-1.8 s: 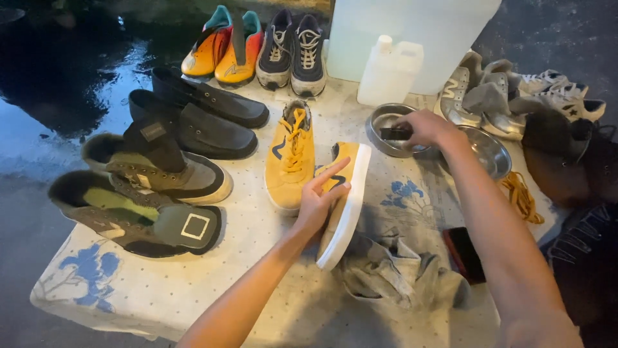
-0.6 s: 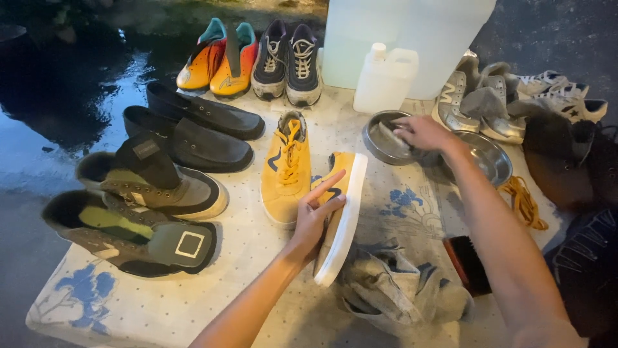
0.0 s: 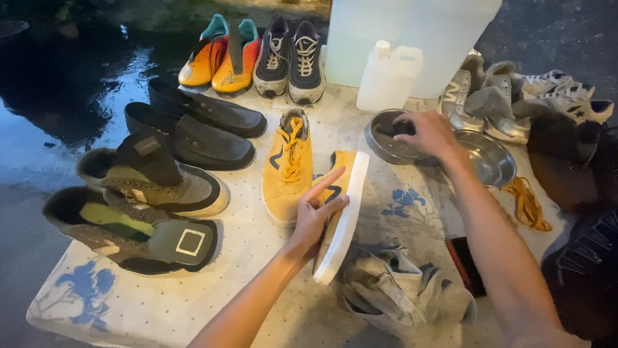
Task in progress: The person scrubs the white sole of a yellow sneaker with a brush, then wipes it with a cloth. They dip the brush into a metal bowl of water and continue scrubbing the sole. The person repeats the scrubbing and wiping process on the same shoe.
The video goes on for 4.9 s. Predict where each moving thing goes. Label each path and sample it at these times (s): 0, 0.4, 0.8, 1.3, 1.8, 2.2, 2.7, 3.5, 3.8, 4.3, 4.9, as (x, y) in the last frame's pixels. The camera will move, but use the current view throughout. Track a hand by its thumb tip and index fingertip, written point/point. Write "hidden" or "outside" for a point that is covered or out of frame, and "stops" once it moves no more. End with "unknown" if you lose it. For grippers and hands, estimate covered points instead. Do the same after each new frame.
black brush with white bristles: (398, 128) (399, 136) (409, 123) (413, 106) (417, 107) (408, 124) (412, 106) (407, 125) (425, 120) (479, 143) (475, 153)
right hand: (398, 140)/(398, 127) (400, 143)/(398, 131) (405, 133)/(405, 120) (412, 117)/(408, 98) (417, 116)/(409, 97) (407, 133)/(400, 119) (411, 115)/(407, 96) (408, 136)/(403, 124) (419, 131)/(420, 112) (474, 150)/(483, 126) (475, 163)/(477, 147)

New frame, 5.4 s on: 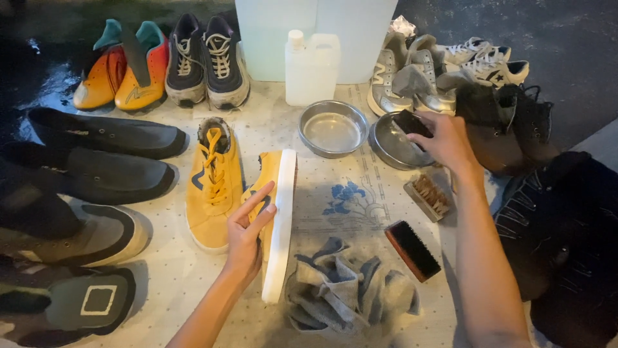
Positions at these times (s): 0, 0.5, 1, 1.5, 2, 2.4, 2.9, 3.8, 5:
black brush with white bristles: (411, 127) (420, 113) (425, 127) (405, 132) (403, 132) stops
right hand: (408, 139)/(412, 115) (411, 126)/(423, 97) (420, 136)/(434, 111) (406, 145)/(408, 117) (407, 145)/(408, 115) (404, 140)/(407, 115) (402, 139)/(404, 115) (408, 145)/(406, 115) (406, 147)/(406, 114)

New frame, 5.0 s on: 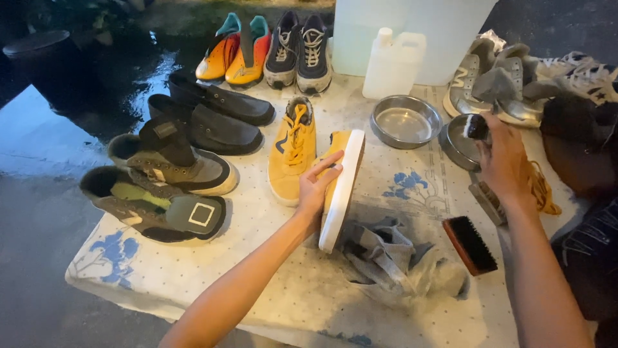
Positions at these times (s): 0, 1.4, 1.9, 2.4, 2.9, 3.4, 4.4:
black brush with white bristles: (475, 128) (477, 127) (488, 118) (521, 98) (519, 96) (498, 106) (499, 124)
right hand: (478, 147)/(484, 114) (480, 144)/(485, 115) (490, 132)/(497, 102) (526, 112)/(535, 77) (521, 109)/(526, 83) (501, 122)/(503, 91) (500, 134)/(497, 107)

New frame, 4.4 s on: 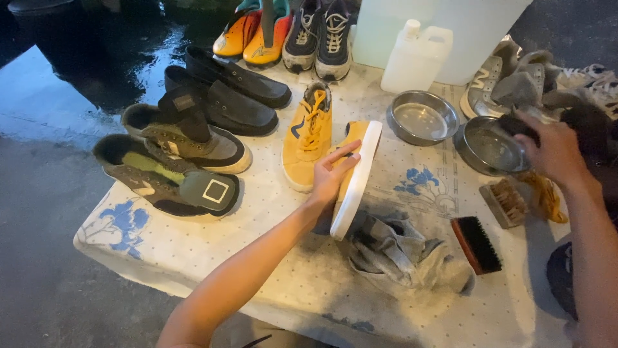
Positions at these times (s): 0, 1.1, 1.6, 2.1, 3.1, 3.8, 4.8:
black brush with white bristles: (518, 128) (524, 121) (514, 129) (537, 116) (439, 184) stops
gray cloth: (408, 254) (408, 254) (408, 254) (408, 254) (408, 254) (588, 204) (552, 238)
right hand: (517, 138)/(517, 110) (525, 132)/(531, 106) (514, 140)/(520, 113) (538, 115)/(551, 102) (383, 307)/(374, 233) (589, 193)/(603, 179) (463, 260)/(497, 221)

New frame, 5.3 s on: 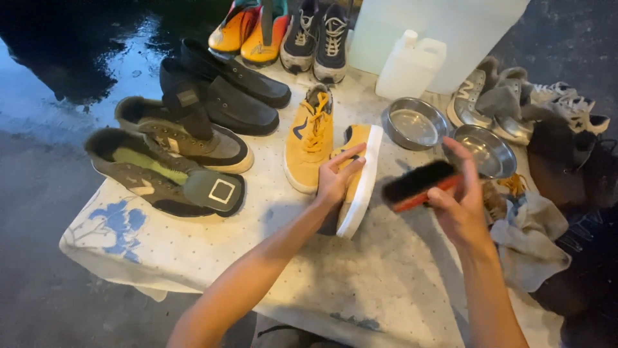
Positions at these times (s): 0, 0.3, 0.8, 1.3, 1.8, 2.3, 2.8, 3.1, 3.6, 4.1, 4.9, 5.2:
black brush with white bristles: (433, 188) (433, 188) (433, 188) (433, 188) (432, 187) (449, 189) (392, 183) (378, 183) (384, 181) (386, 201) (484, 95) (508, 120)
red wooden brush with black bristles: (422, 186) (414, 177) (471, 166) (463, 196) stops
right hand: (427, 189)/(450, 135) (428, 170)/(429, 138) (463, 174)/(506, 159) (450, 203)/(483, 197) (419, 203)/(450, 181) (479, 188)/(490, 174) (392, 154)/(392, 151) (370, 186)/(382, 150) (378, 215)/(390, 157) (375, 238)/(382, 180) (491, 90)/(478, 77) (496, 125)/(495, 116)

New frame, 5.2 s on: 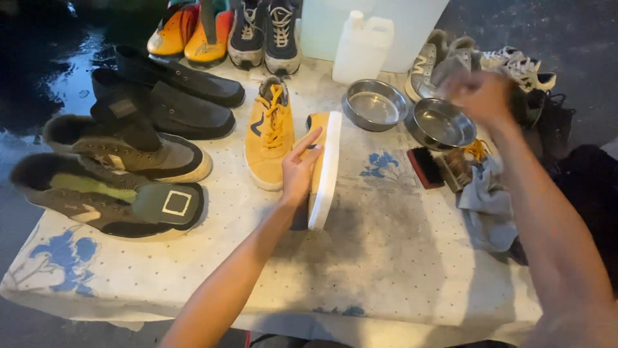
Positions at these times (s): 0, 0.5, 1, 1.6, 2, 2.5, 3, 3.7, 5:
black brush with white bristles: (458, 87) (439, 89) (339, 181) (331, 203) (345, 165) (339, 194) (332, 203) (344, 175) (337, 215)
right hand: (447, 94)/(444, 85) (428, 100)/(433, 76) (331, 215)/(328, 175) (326, 239)/(320, 201) (333, 196)/(336, 154) (333, 223)/(330, 183) (324, 235)/(320, 196) (332, 208)/(333, 166) (329, 248)/(323, 219)

